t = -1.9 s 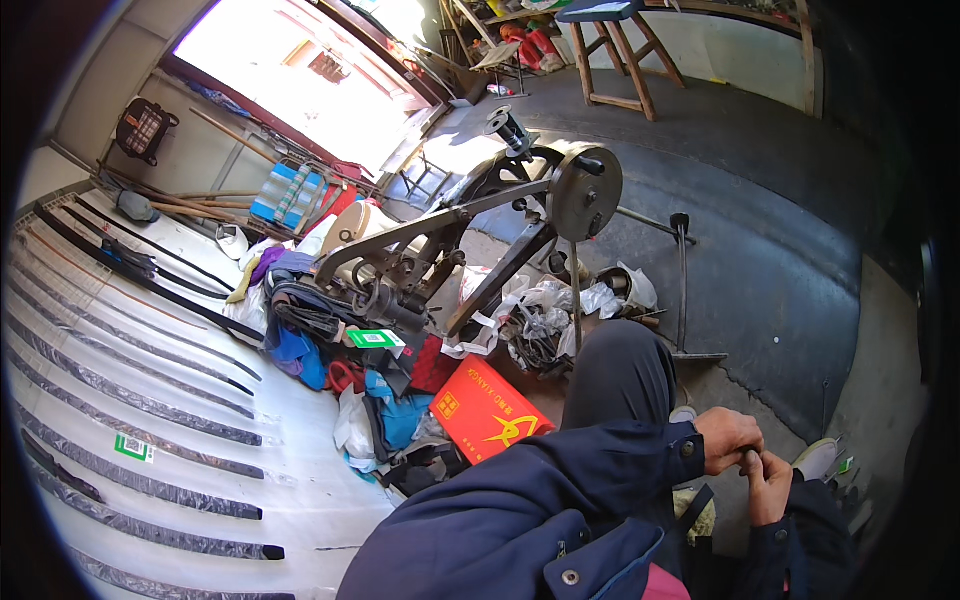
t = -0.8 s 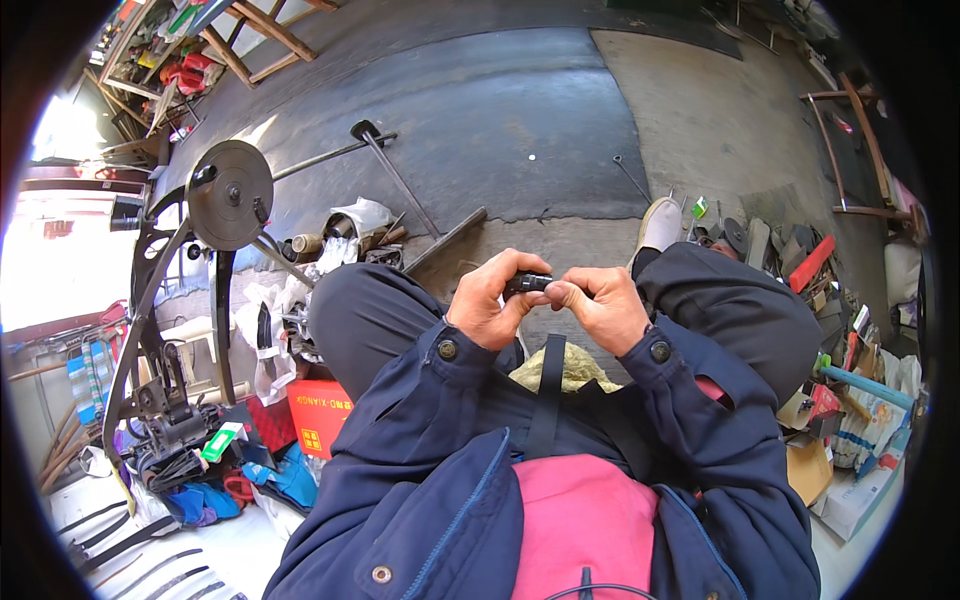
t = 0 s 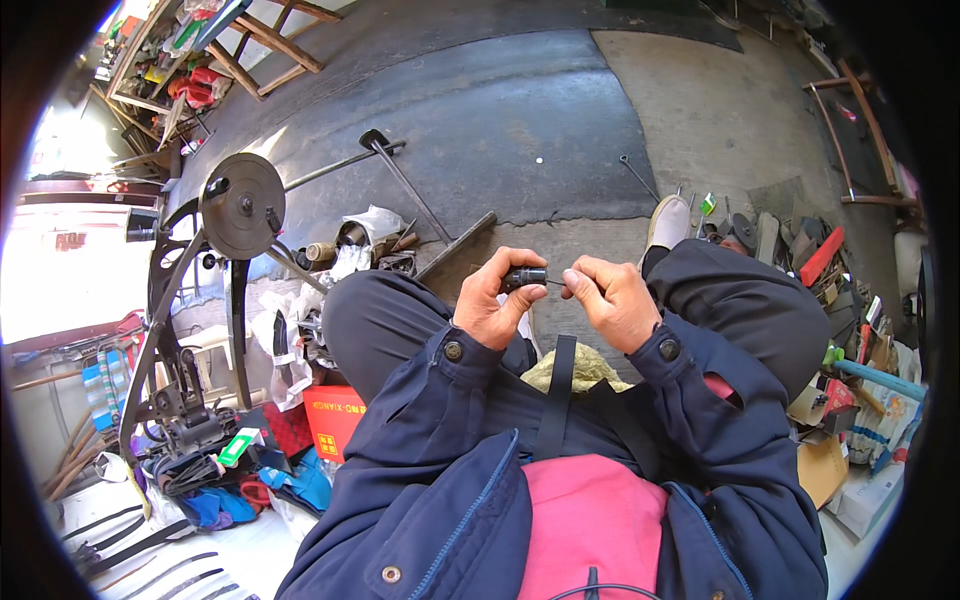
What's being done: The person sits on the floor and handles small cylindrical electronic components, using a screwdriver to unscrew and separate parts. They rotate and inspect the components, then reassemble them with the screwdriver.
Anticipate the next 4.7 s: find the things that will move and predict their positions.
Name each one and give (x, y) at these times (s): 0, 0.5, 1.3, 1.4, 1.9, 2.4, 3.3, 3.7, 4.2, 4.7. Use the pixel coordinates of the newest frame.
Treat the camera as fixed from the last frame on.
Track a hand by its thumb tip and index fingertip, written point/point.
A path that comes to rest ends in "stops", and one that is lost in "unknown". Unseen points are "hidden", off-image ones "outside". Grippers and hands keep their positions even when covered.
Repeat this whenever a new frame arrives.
small black cylindrical component: (525, 276) (524, 276) (532, 283) (534, 287) (539, 291) (544, 304) (542, 309) (544, 315) (537, 307) (537, 307)
thin metal screwdriver pick: (557, 283) (557, 280) (556, 287) (556, 291) hidden hidden hidden hidden (560, 310) (561, 310)
left hand: (546, 288)/(537, 266) (544, 287)/(537, 266) (545, 297)/(540, 276) (548, 300)/(543, 277) (552, 301)/(551, 282) (553, 313)/(554, 293) (545, 320)/(550, 297) (543, 326)/(553, 303) (544, 321)/(550, 299) (543, 320)/(544, 302)
right hand: (570, 274)/(573, 289) (570, 274)/(573, 287) (569, 285)/(580, 287) (567, 287)/(579, 289) (565, 292)/(567, 294) (566, 303)/(565, 304) (571, 306)/(555, 282) (578, 321)/(567, 305) (571, 312)/(560, 295) (573, 309)/(556, 281)

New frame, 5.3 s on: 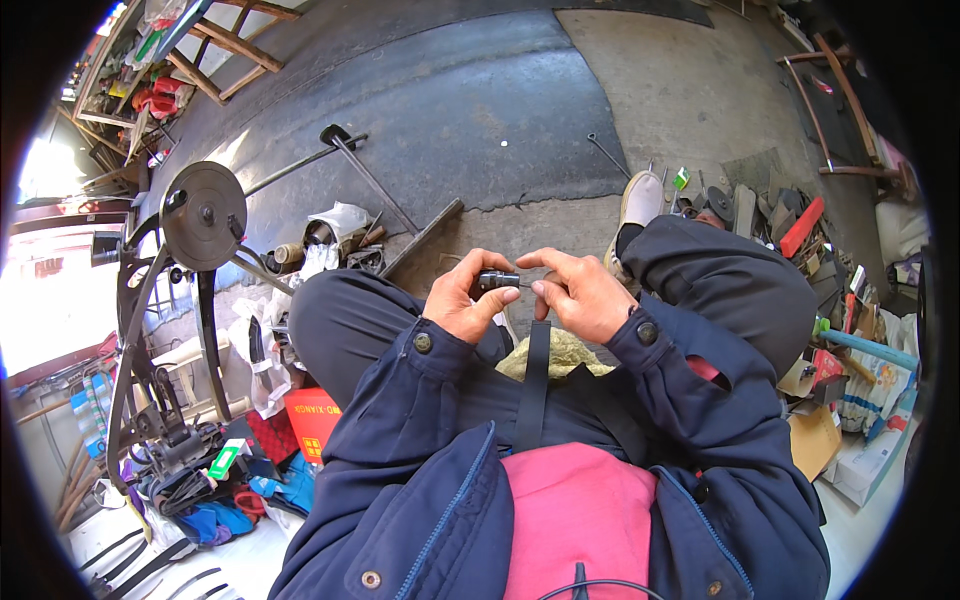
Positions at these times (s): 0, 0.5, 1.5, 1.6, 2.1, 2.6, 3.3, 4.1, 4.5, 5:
small black cylindrical component: (499, 279) (499, 275) (486, 261) (487, 262) (495, 267) (499, 272) (506, 286) (511, 300) (458, 262) (464, 255)
thin metal screwdriver pick: (526, 286) (527, 278) (527, 267) (528, 267) (530, 273) (530, 279) (529, 286) hidden hidden (517, 270)
left hand: (512, 292)/(509, 270) (510, 284)/(507, 265) (500, 269)/(497, 251) (500, 269)/(499, 252) (507, 277)/(506, 259) (509, 285)/(511, 268) (517, 292)/(519, 275) (513, 309)/(522, 291) (468, 272)/(471, 253) (464, 257)/(474, 243)
right hand: (540, 286)/(523, 268) (540, 279)/(545, 288) (549, 271)/(549, 278) (548, 270)/(550, 279) (549, 275)/(551, 284) (541, 279)/(542, 294) (537, 286)/(540, 296) (543, 301)/(544, 302) (557, 317)/(557, 319) (538, 278)/(536, 284)

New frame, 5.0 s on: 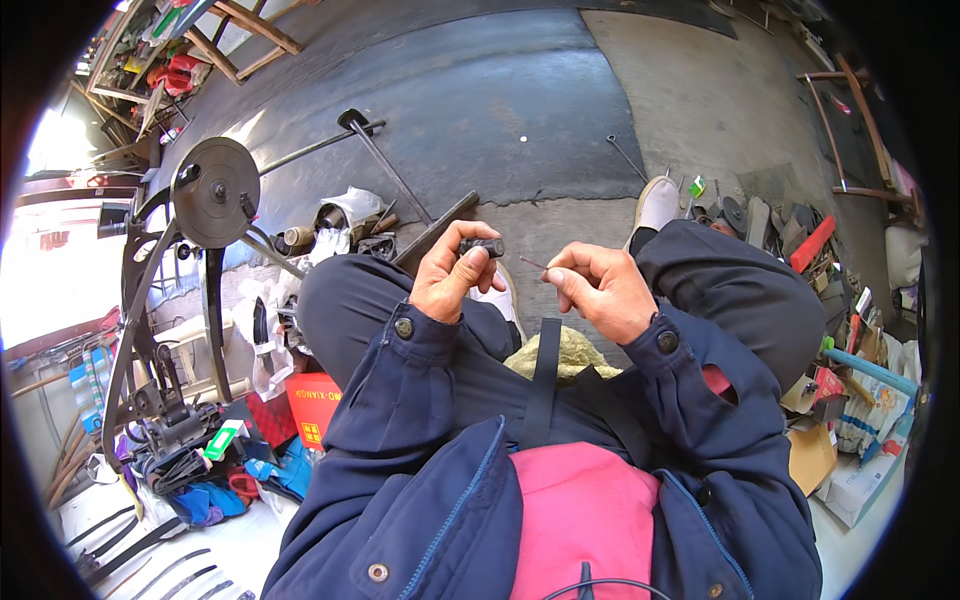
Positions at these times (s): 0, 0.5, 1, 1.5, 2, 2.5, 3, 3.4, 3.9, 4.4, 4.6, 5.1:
small black cylindrical component: (482, 247) (503, 250) (511, 266) (524, 281) (527, 278) (528, 279) (535, 278) (532, 277) (527, 279) (533, 283) (528, 276) (520, 269)
thin metal screwdriver pick: (534, 265) (536, 259) (540, 277) (546, 287) hidden hidden hidden hidden hidden hidden hidden hidden
left hand: (482, 249)/(493, 236) (506, 253)/(516, 242) (522, 275)/(521, 258) (529, 288)/(533, 273) (530, 281)/(535, 267) (531, 287)/(537, 272) (536, 285)/(547, 269) (535, 283)/(545, 265) (531, 286)/(541, 267) (535, 290)/(545, 270) (534, 286)/(542, 267) (527, 279)/(527, 259)
right hand: (554, 275)/(552, 281) (558, 265)/(554, 271) (557, 280)/(560, 283) (556, 284)/(558, 293) (553, 278)/(553, 291) (552, 285)/(547, 300) (554, 277)/(553, 301) (543, 280)/(553, 301) (539, 282)/(557, 306) (546, 279)/(551, 295) (542, 278)/(545, 294) (548, 269)/(575, 294)

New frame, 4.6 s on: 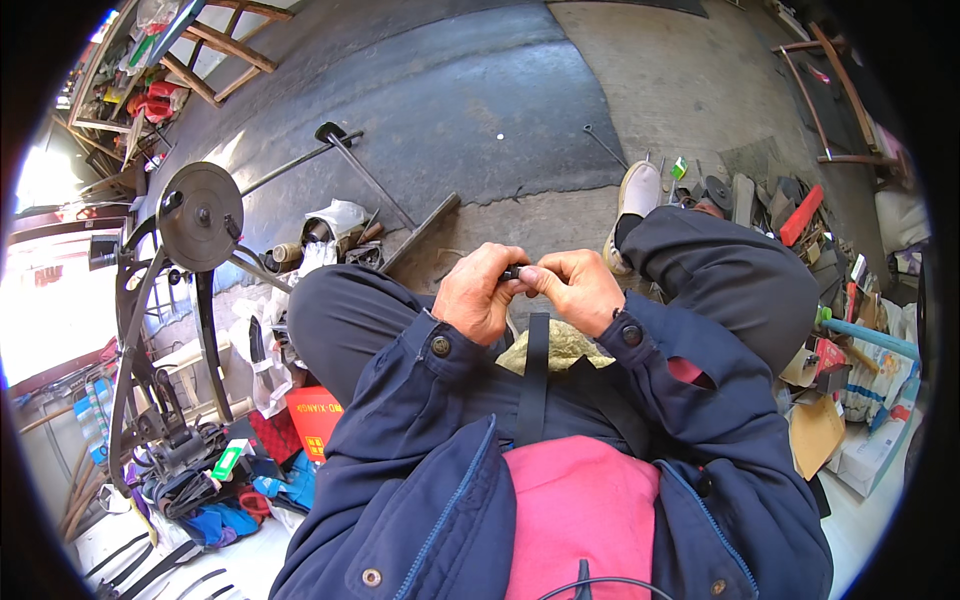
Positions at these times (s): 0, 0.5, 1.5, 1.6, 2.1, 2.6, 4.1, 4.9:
right hand: (524, 273)/(530, 289) (529, 264)/(559, 287) (541, 268)/(548, 266) (541, 269)/(548, 267) (540, 268)/(547, 268) (539, 264)/(544, 269) (549, 275)/(537, 252) (540, 274)/(552, 289)

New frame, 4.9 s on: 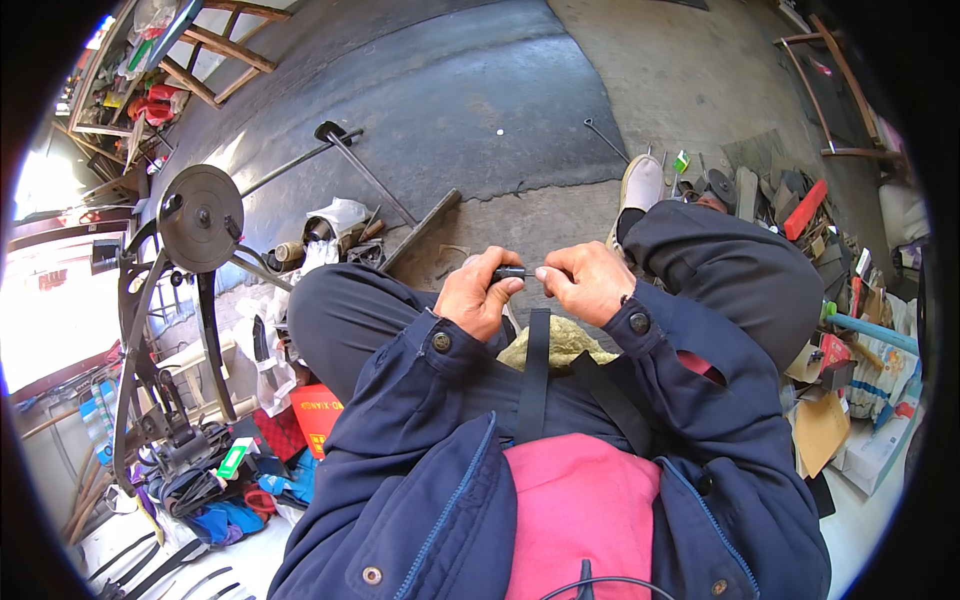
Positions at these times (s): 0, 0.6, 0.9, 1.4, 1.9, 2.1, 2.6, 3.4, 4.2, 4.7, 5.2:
small black cylindrical component: (509, 273) (505, 260) (511, 273) (515, 271) (507, 267) (508, 267) (478, 256) (498, 265) (514, 278) (517, 283) (505, 268)
thin metal screwdriver pick: (531, 273) (527, 264) hidden hidden hidden hidden (531, 249) (522, 266) hidden hidden (528, 274)
left hand: (513, 279)/(514, 265) (515, 270)/(510, 252) (514, 278)/(515, 259) (517, 277)/(522, 260) (519, 271)/(520, 256) (522, 271)/(518, 254) (493, 260)/(488, 244) (513, 275)/(506, 257) (521, 286)/(518, 267) (522, 288)/(523, 271) (516, 276)/(514, 265)
right hand: (540, 269)/(552, 285) (533, 263)/(537, 282) (534, 270)/(542, 284) (537, 272)/(535, 289) (524, 270)/(532, 286) (521, 268)/(537, 289) (542, 246)/(547, 267) (533, 267)/(542, 270) (540, 279)/(539, 262) (543, 281)/(527, 252) (537, 274)/(539, 288)

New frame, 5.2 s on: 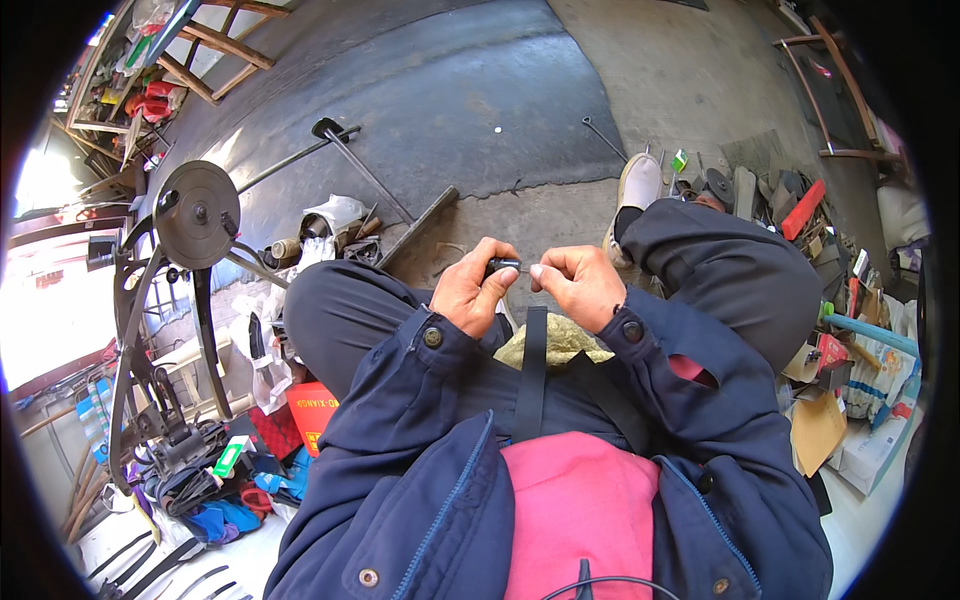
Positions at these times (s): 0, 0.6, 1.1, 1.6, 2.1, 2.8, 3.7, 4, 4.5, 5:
small black cylindrical component: (502, 265) (514, 288) (423, 238) (473, 256) (488, 262) (484, 257) (497, 268) (497, 269) (497, 264) (505, 268)
left hand: (514, 274)/(512, 263) (518, 299)/(520, 281) (443, 239)/(440, 228) (478, 256)/(480, 252) (504, 272)/(498, 251) (493, 263)/(493, 242) (495, 241)/(499, 255) (489, 236)/(497, 256) (488, 230)/(503, 257) (499, 237)/(504, 256)
right hand: (534, 272)/(536, 286) (537, 287)/(538, 296) (564, 299)/(565, 301) (543, 258)/(539, 264) (541, 261)/(539, 262) (535, 266)/(538, 266) (523, 272)/(527, 275) (516, 273)/(517, 279) (517, 269)/(518, 273) (526, 270)/(518, 246)

